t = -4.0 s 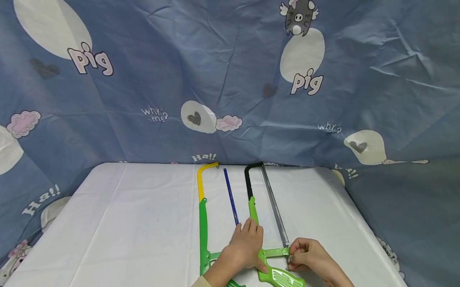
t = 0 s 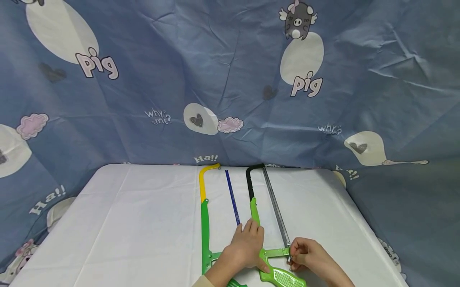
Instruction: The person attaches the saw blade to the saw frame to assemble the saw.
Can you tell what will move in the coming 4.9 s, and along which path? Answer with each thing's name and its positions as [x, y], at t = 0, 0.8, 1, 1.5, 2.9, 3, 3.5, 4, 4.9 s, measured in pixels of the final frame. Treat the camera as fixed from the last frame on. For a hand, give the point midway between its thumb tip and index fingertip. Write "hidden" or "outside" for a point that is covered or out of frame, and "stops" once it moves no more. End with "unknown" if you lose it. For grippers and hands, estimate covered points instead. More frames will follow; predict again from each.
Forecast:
left hand: [260, 252] [260, 249] [259, 246] [246, 234] [214, 230] [212, 231] [210, 232] [206, 234] [202, 239]
right hand: [286, 257] [287, 254] [286, 250] [283, 239] [264, 228] [263, 228] [252, 228] [244, 231] [239, 237]

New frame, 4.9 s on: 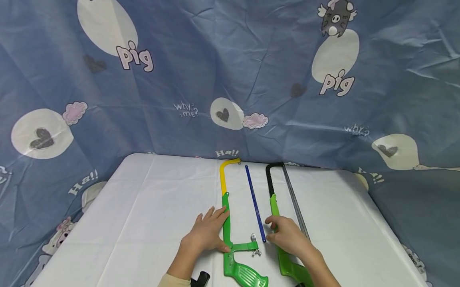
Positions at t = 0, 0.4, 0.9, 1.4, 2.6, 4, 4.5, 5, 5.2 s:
blue saw blade: [255, 201] [255, 201] [254, 201] [255, 200] [244, 205] [246, 203] [245, 204] [247, 197] [248, 195]
right hand: [261, 231] [255, 231] [255, 232] [257, 230] [257, 232] [259, 232] [259, 233] [254, 222] [254, 221]

